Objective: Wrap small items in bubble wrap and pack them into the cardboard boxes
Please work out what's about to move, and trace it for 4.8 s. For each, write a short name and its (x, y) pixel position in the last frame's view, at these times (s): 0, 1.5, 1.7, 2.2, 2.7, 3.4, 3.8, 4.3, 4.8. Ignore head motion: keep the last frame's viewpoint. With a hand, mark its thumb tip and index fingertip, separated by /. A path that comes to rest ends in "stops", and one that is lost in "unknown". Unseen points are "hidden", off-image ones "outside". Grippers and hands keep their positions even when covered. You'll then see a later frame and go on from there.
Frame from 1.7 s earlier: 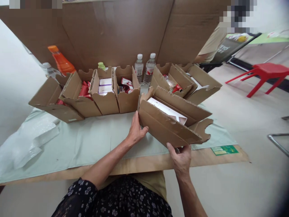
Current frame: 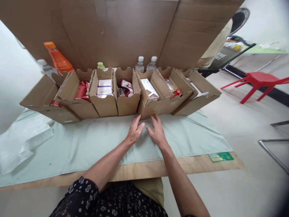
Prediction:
cardboard box with white carton: (153, 96) (150, 81) stops
cardboard box with dark red pouch: (126, 92) (126, 92) (126, 92) (125, 96) (159, 141) (148, 129) (134, 113) (142, 111) (138, 111)
bubble wrap strip: (14, 157) (14, 157) (14, 157) (14, 157) (14, 157) (14, 157) (14, 157) (14, 157) (14, 150)
left hand: (144, 123)/(142, 114) (148, 126)/(145, 115) (145, 132)/(144, 122) (124, 154)/(128, 147) (114, 152)/(111, 140) (122, 155)/(116, 138) (115, 139)/(109, 124) (75, 144)/(75, 137) (41, 143)/(39, 137)
right hand: (146, 126)/(149, 115) (157, 100)/(159, 92) (144, 104)/(143, 93) (135, 103)/(134, 103) (194, 155)/(198, 149) (159, 144)/(160, 139) (147, 126)/(149, 120) (146, 133)/(150, 127) (144, 133)/(147, 129)

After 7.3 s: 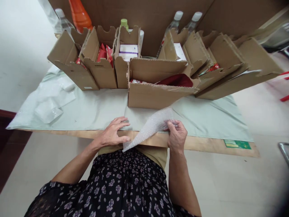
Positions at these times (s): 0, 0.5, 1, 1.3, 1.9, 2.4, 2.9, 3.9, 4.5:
bubble wrap strip: (148, 128) (147, 122) (145, 121) (143, 121) (144, 119) (145, 120) (145, 121) (138, 120) (131, 118)
left hand: (128, 137)/(129, 125) (124, 124)/(124, 125) (124, 119)/(126, 112) (135, 131)/(139, 123) (131, 125)/(136, 119) (130, 124)/(134, 118) (134, 130)/(138, 125) (124, 124)/(132, 122) (136, 131)/(139, 127)
right hand: (168, 120)/(170, 121) (173, 123)/(173, 125) (171, 125)/(172, 120) (149, 127)/(146, 120) (151, 125)/(150, 119) (157, 126)/(156, 120) (163, 126)/(166, 124) (155, 131)/(157, 124) (142, 135)/(141, 129)

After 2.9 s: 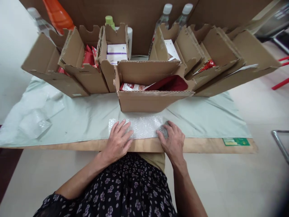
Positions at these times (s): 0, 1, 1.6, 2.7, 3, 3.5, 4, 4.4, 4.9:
bubble wrap strip: (139, 128) (132, 127) (124, 127) (121, 127) (120, 127) (118, 127) stops
left hand: (129, 137)/(133, 132) (118, 131)/(126, 128) (131, 139)/(134, 134) (116, 135)/(116, 125) (116, 135)/(116, 125) (118, 142)/(121, 138) (112, 136)/(114, 135) (113, 136)/(115, 133) (114, 139)/(117, 136)
right hand: (159, 130)/(162, 127) (151, 137)/(153, 129) (137, 145)/(135, 138) (132, 130)/(129, 122) (137, 138)/(128, 133) (129, 136)/(125, 134) (129, 130)/(127, 124) (126, 134)/(121, 131) (125, 135)/(120, 130)

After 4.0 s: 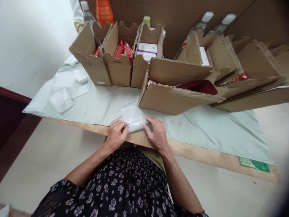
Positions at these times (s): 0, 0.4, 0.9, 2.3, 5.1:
bubble wrap strip: (134, 119) (133, 120) (133, 120) (134, 118) (178, 99)
left hand: (127, 126)/(129, 127) (127, 127)/(129, 125) (128, 130)/(131, 128) (130, 121)/(125, 108) (154, 98)/(162, 97)
right hand: (144, 125)/(143, 119) (140, 129)/(135, 124) (139, 129)/(135, 123) (141, 122)/(138, 119) (192, 99)/(197, 102)

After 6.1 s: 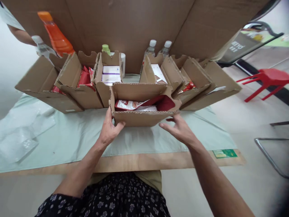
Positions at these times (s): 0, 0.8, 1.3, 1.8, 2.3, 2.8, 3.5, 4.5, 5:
cardboard box with dark red pouch: (142, 105) (137, 120) (144, 132) (148, 121) (152, 113) (145, 102) (140, 82) (136, 73) (136, 73)
cardboard box with white and purple packs: (110, 77) (110, 77) (110, 77) (110, 77) (110, 77) (110, 77) (110, 77) (111, 80) (132, 119)
bubble wrap strip: (147, 109) (140, 131) (145, 140) (147, 128) (150, 122) (138, 112) (132, 86) (129, 79) hidden
left hand: (123, 119)/(116, 102) (111, 140)/(103, 121) (118, 130)/(117, 114) (134, 137)/(126, 121) (139, 136)/(133, 118) unknown
right hand: (158, 122)/(161, 113) (149, 142)/(152, 134) (152, 166)/(161, 153) (156, 143)/(155, 136) (154, 139)/(156, 133) (150, 127)/(150, 124) (146, 114)/(143, 110) (117, 90)/(113, 82) (163, 129)/(162, 127)

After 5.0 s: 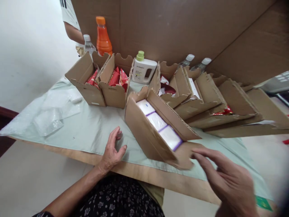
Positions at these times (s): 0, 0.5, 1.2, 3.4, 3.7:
cardboard box with white and purple packs: (158, 130) (174, 130) (166, 115) (163, 116) (163, 116)
bubble wrap sheet: (49, 122) (49, 122) (43, 122) (101, 134) (147, 157)
bubble wrap sheet: hidden hidden hidden (65, 129) (78, 133)
left hand: (124, 145)/(120, 128) (137, 140)/(136, 122) (55, 129)/(49, 122) (86, 126)/(89, 128) (128, 142)/(132, 145)
right hand: (193, 150)/(190, 148) (175, 149)/(181, 145) (163, 142)/(168, 134) (166, 155)/(173, 145) (152, 162)/(150, 157)

